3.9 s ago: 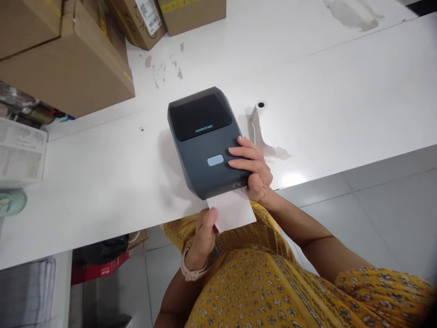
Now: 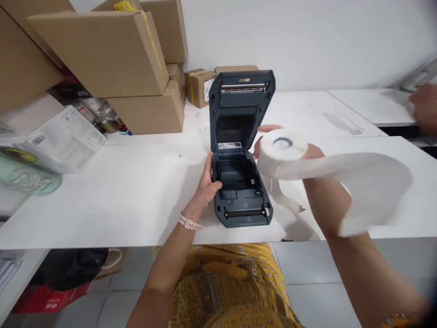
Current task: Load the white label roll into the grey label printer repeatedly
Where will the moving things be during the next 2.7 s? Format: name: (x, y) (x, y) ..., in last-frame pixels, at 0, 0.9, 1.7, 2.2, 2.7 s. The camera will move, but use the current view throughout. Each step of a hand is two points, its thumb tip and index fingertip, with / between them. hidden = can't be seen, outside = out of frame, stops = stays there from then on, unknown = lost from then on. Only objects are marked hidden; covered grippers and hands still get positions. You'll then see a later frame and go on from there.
large white label roll: (282, 154) (262, 155) stops
small white label roll: (278, 169) (278, 169) (232, 177) (235, 180) (234, 181)
right hand: (284, 162)/(253, 130) (283, 165)/(277, 153) (231, 179)/(225, 171) (235, 188)/(231, 186) (241, 218)/(229, 199)

